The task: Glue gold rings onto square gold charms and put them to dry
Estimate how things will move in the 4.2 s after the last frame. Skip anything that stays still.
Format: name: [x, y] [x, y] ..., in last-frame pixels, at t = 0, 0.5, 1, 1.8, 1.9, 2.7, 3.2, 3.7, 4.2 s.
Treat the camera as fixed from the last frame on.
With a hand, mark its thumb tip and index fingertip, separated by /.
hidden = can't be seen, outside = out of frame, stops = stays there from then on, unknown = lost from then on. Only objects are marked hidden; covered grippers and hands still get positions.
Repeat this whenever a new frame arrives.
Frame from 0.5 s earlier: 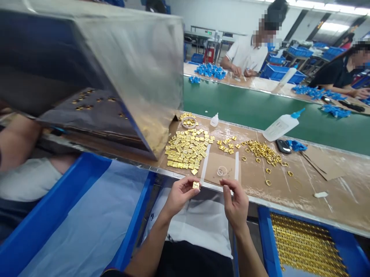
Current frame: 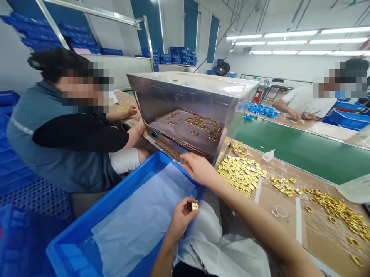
square gold charm: [195, 206] [173, 191] [173, 179] [275, 200] [276, 201] [271, 205] [272, 205] [272, 205] [269, 203]
gold ring: hidden hidden hidden [299, 200] [301, 201] [282, 205] [276, 205] [275, 205] [273, 203]
left hand: [202, 209]/[197, 205] [176, 191]/[177, 190] [176, 180]/[176, 179] [285, 207]/[277, 198] [287, 209]/[278, 201] [280, 211]/[275, 204] [286, 213]/[279, 207] [282, 211]/[279, 206] [280, 209]/[277, 206]
right hand: [186, 165]/[182, 160] [177, 122]/[181, 119] unknown

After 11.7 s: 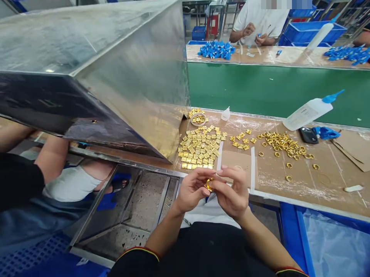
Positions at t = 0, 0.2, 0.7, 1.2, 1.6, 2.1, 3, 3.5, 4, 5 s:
square gold charm: [208, 185] [221, 182] [256, 183] [243, 185] [233, 185] [235, 189] [233, 193] [231, 190] [229, 199] [262, 156]
gold ring: [210, 182] [223, 180] [258, 181] [245, 184] [235, 185] [237, 189] [235, 192] [235, 189] [232, 198] [264, 155]
left hand: [210, 193]/[215, 176] [225, 188]/[218, 181] [263, 184]/[247, 188] [247, 181]/[238, 190] [237, 181]/[229, 192] [236, 182]/[232, 195] [238, 188]/[231, 199] [234, 180]/[228, 195] [232, 188]/[226, 202] [224, 187]/[225, 187]
right hand: [215, 182]/[208, 184] [226, 182]/[222, 183] [264, 181]/[257, 179] [250, 182]/[244, 183] [241, 184]/[235, 187] [242, 189]/[236, 190] [242, 195]/[237, 196] [240, 194]/[239, 195] [238, 200]/[237, 206] [259, 161]/[260, 160]

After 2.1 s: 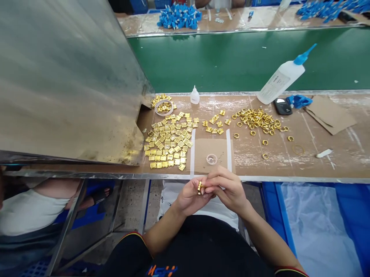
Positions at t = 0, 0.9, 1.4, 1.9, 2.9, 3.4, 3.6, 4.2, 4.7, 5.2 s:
square gold charm: [200, 188] [197, 194] [195, 189] [194, 201] [234, 140] [230, 128] stops
gold ring: [202, 187] [199, 192] [200, 188] [198, 199] [236, 138] [231, 126] stops
square gold charm: [182, 167] [182, 167] [182, 167] [182, 167] [182, 167] [185, 167] [184, 160] [190, 163] [196, 167] [194, 168]
left hand: [199, 179]/[201, 193] [201, 187]/[199, 197] [197, 177]/[197, 193] [196, 187]/[195, 202] [190, 186]/[194, 184] [187, 170]/[188, 169] [186, 170]/[191, 170] [195, 169]/[196, 169] [198, 171]/[197, 158] [204, 190]/[217, 175]
right hand: [207, 187]/[202, 188] [206, 194]/[201, 197] [205, 193]/[204, 194] [203, 200]/[203, 207] [232, 146]/[232, 144] [233, 140]/[233, 138] [234, 157]/[231, 157] [213, 160]/[209, 161] [223, 166]/[220, 169] [207, 177]/[209, 190]

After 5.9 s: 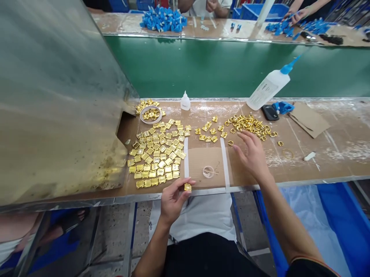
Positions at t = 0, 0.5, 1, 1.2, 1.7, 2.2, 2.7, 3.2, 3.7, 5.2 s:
square gold charm: [187, 187] [191, 187] [191, 186] [191, 186] [191, 186] [191, 185] [192, 187] [192, 183] [195, 186] [195, 184]
thin glue applicator stick: hidden hidden hidden hidden hidden hidden hidden [208, 173] [209, 172] [203, 183]
pile of gold rings: [250, 125] [256, 128] [261, 127] [264, 129] [266, 131] [272, 135] stops
left hand: [191, 190]/[192, 180] [192, 188]/[194, 180] [192, 188]/[194, 179] [192, 188]/[194, 180] [193, 188]/[194, 179] [192, 187]/[194, 179] [193, 189]/[194, 179] [196, 186]/[194, 176] [198, 190]/[198, 179] [200, 189]/[200, 179]
right hand: [233, 147]/[233, 138] [226, 129]/[220, 118] [239, 134]/[235, 125] [243, 135]/[239, 127] [242, 127]/[239, 120] [253, 151]/[249, 141] [234, 165]/[229, 153] [209, 171]/[206, 173] [209, 169]/[204, 171] [208, 180]/[205, 180]

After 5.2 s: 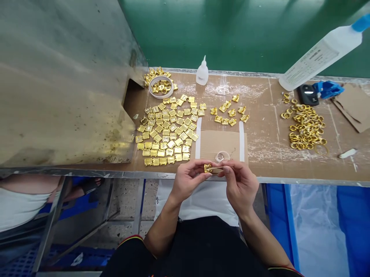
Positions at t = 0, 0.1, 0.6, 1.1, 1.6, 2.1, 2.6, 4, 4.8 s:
thin glue applicator stick: [217, 168] [216, 168] [216, 168] [216, 168] [216, 168] [216, 168] [228, 156] [217, 167] [215, 169]
right hand: [224, 166]/[220, 165] [223, 166]/[219, 165] [221, 166]/[216, 166] [221, 166]/[217, 166] [221, 167]/[217, 166] [222, 168]/[217, 168] [233, 158]/[229, 159] [224, 165]/[219, 166] [221, 166]/[216, 167]

